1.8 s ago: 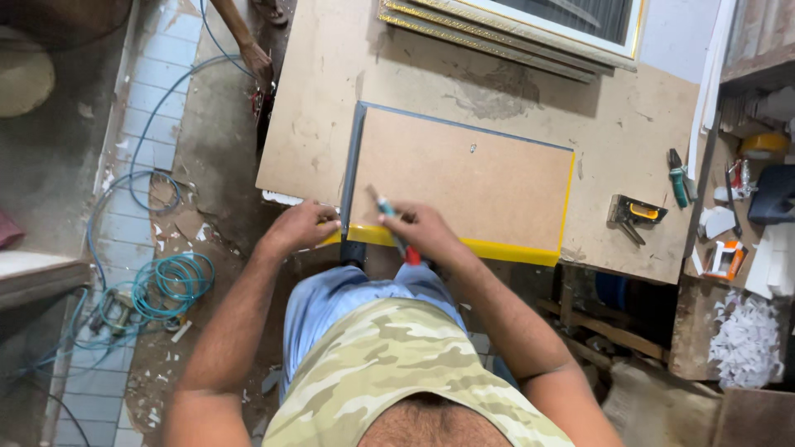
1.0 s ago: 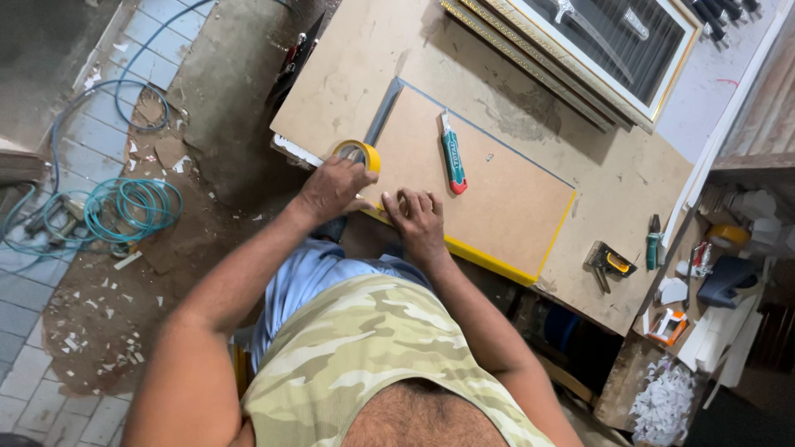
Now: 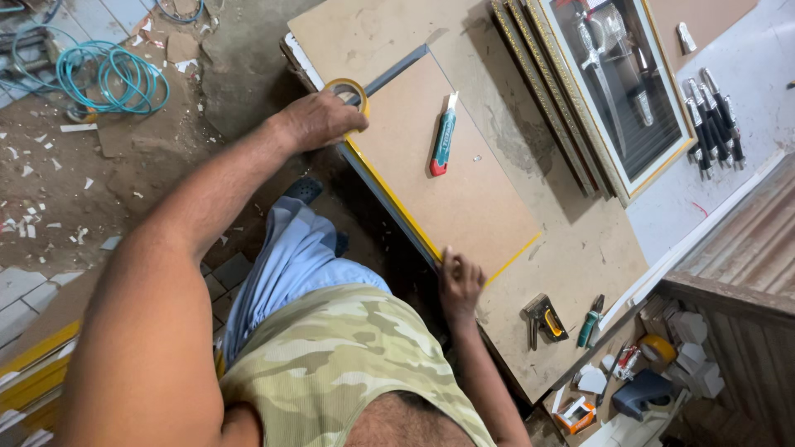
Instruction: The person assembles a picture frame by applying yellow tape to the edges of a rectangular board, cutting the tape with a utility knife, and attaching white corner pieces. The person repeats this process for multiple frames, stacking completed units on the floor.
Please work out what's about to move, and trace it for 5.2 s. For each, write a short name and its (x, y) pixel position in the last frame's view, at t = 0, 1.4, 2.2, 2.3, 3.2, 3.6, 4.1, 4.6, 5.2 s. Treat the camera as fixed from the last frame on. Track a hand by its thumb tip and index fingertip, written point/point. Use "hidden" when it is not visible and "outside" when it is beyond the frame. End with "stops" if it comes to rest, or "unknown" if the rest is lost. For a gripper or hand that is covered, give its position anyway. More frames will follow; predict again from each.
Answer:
yellow tape roll: (345, 99) (344, 102) (300, 108) (307, 102) (318, 137) (316, 128) stops
teal and red utility knife: (443, 138) (443, 138) (443, 138) (443, 138) (443, 138) (443, 138) (443, 138) (443, 138) (416, 133)
left hand: (346, 136)/(361, 124) (342, 126)/(358, 115) (315, 110)/(311, 91) (323, 107)/(318, 87) (333, 136)/(325, 131) (336, 127)/(327, 126) (336, 127)/(327, 126) (338, 125)/(330, 127) (332, 124)/(324, 122)
right hand: (443, 265)/(447, 248) (406, 215)/(413, 190) (337, 84)/(340, 92) (339, 94)/(339, 98) (433, 48)/(438, 52) (432, 48)/(436, 55) (430, 47)/(435, 52) (365, 99)/(410, 50) (404, 137)/(415, 130)

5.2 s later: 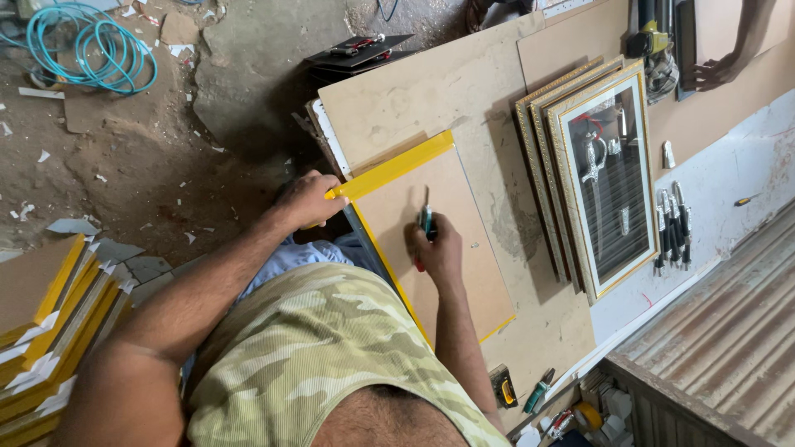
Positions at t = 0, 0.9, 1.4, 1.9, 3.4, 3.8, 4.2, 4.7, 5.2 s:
yellow tape roll: (330, 195) (332, 193) (330, 194) (301, 180) (337, 192) (338, 195) (366, 190) (480, 278) (467, 217)
teal and red utility knife: (426, 226) (357, 224) (356, 228) (432, 225) (442, 231) (442, 231) (452, 238) (437, 273) (437, 273)
left hand: (345, 199)/(336, 191) (344, 200)/(338, 191) (344, 200)/(337, 191) (316, 191)/(305, 173) (357, 201)/(340, 178) (357, 204)/(341, 184) (378, 196)/(376, 180) (482, 295)/(487, 279) (469, 239)/(467, 219)
right hand: (414, 228)/(425, 219) (357, 234)/(369, 230) (356, 235)/(364, 232) (422, 231)/(441, 228) (351, 230)/(366, 187) (437, 149)/(447, 142) (437, 250)/(453, 235) (491, 291)/(492, 290) (521, 347)/(517, 351)

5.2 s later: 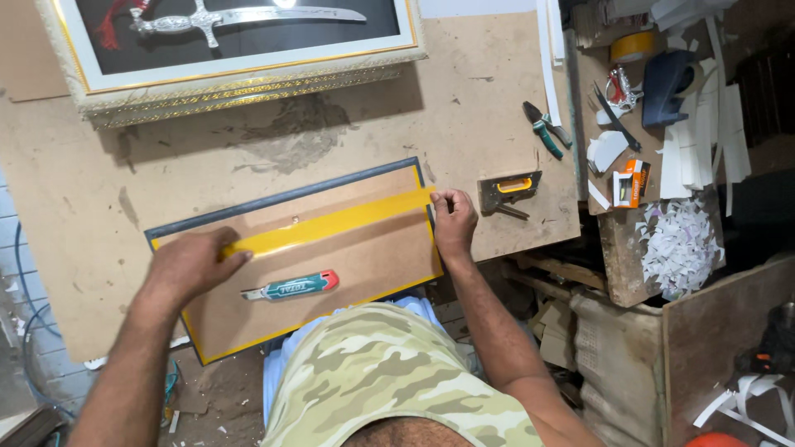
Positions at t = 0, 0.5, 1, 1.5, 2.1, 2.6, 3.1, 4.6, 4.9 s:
yellow tape roll: (224, 252) (225, 213) (230, 209) (230, 206) (237, 208) (112, 234) (138, 230) (131, 232) (131, 232)
teal and red utility knife: (293, 287) (293, 287) (293, 287) (293, 287) (293, 287) (293, 287) (293, 287) (165, 281) (161, 282)
left hand: (249, 257)/(236, 240) (231, 217)/(224, 209) (230, 214)/(225, 208) (230, 214)/(225, 209) (235, 213)/(234, 206) (128, 244)/(130, 235) (143, 245)/(151, 233) (140, 245)/(142, 235) (139, 245)/(143, 232)
right hand: (432, 193)/(436, 197) (417, 163)/(421, 166) (414, 160)/(419, 166) (394, 166)/(409, 148) (357, 207)/(402, 162) (359, 201)/(400, 161) (359, 201)/(401, 163) (146, 293)/(165, 274) (144, 293)/(163, 282)

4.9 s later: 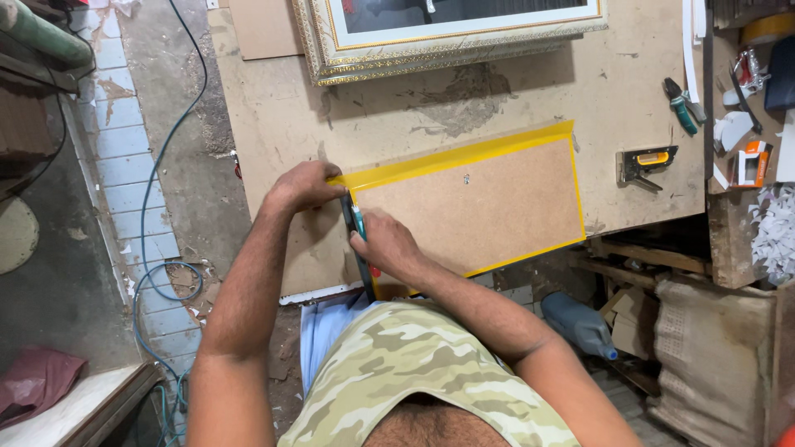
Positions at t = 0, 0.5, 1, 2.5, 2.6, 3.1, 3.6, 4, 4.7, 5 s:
picture frame with brown backing board: (467, 209) (467, 209) (467, 209) (467, 209) (467, 209) (467, 209) (467, 209) (486, 207) (537, 226) (593, 197)
yellow tape roll: (332, 183) (272, 163) (290, 175) stops
teal and red utility knife: (360, 227) (408, 231) (427, 243) (427, 243) (427, 243) (427, 243) (490, 199) (626, 112) stops
white corner piece: hidden hidden hidden hidden hidden hidden hidden (750, 128) (744, 123) (740, 103)
left hand: (342, 193)/(337, 184) (309, 162)/(311, 160) (369, 192)/(365, 178) (374, 189)/(371, 172) (374, 190)/(371, 172) (382, 197)/(369, 180) (536, 218)/(501, 191) (560, 258)/(546, 209) (601, 236)/(622, 189) (687, 169)/(697, 149)
right hand: (354, 234)/(365, 227) (403, 247)/(424, 234) (382, 210)/(376, 185) (393, 189)/(381, 178) (425, 179)/(417, 165) (616, 158)/(631, 139) (711, 197)/(724, 188) (725, 142)/(752, 129) (743, 132)/(737, 130) (769, 115)/(761, 114)

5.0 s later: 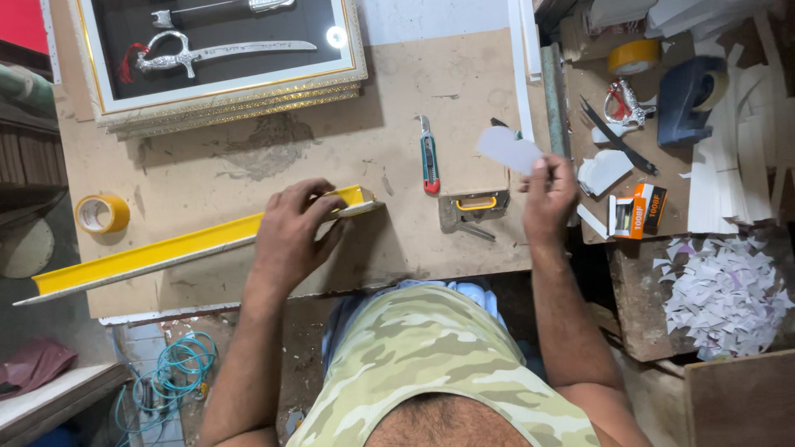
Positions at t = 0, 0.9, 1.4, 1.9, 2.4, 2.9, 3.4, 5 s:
picture frame with brown backing board: (205, 248) (204, 205) (192, 238) (240, 270) (260, 257) (251, 260) (251, 260) (211, 329)
metal staple gun with yellow grip: (473, 210) (473, 210) (473, 210) (473, 210) (473, 210) (473, 210) (433, 226) (453, 218)
white corner piece: (509, 149) (353, 158) (364, 198) (369, 248) (381, 220) (385, 219) (388, 218) hidden
left hand: (344, 224)/(337, 204) (338, 169)/(334, 152) (352, 216)/(347, 190) (261, 308)/(255, 280) (340, 291)/(332, 235) (384, 235)/(376, 219) (385, 236)/(377, 217) (184, 343)/(172, 339)
right hand: (538, 163)/(537, 160) (371, 172)/(381, 161) (357, 211)/(366, 191) (383, 256)/(380, 250) (395, 232)/(390, 225) (415, 238)/(406, 212) (433, 237)/(440, 229) (368, 249)/(346, 225)

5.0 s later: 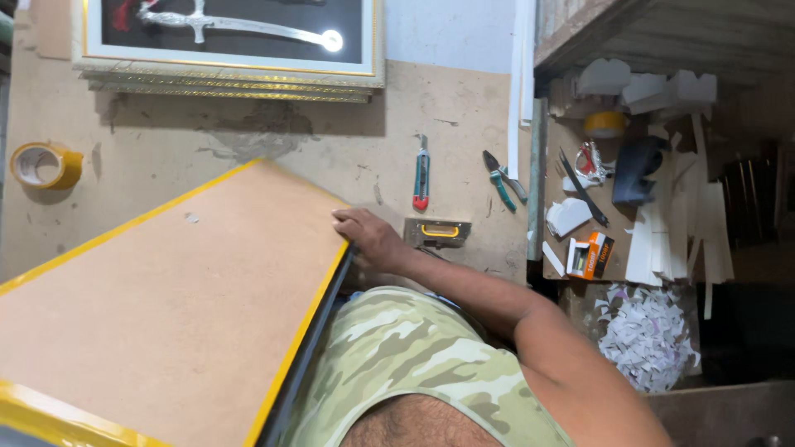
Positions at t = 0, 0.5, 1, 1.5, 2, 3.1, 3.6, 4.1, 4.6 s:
picture frame with brown backing board: (168, 317) (289, 243) (319, 257) (206, 344) (187, 332) (296, 340) (244, 253) (244, 267) (244, 267)
metal staple gun with yellow grip: (437, 233) (437, 233) (437, 233) (437, 233) (437, 233) (437, 233) (437, 233) (419, 237) (409, 254)
white corner piece: (568, 216) (568, 216) (566, 214) (489, 166) (363, 241) (413, 367) (378, 255) stops
left hand: (133, 329)/(114, 323) (292, 232)/(255, 213) (346, 300)/(307, 291) (392, 286)/(368, 267) (373, 274)/(330, 254) outside/(296, 379) (361, 293)/(361, 261) (390, 268)/(376, 256) (389, 266)/(376, 254)
right hand: (353, 254)/(338, 226) (519, 222)/(537, 200) (557, 229)/(560, 223) (522, 180)/(522, 177) (390, 218)/(403, 197) (422, 372)/(426, 345) (396, 261)/(389, 259) (418, 260)/(409, 234) (415, 263)/(422, 252)

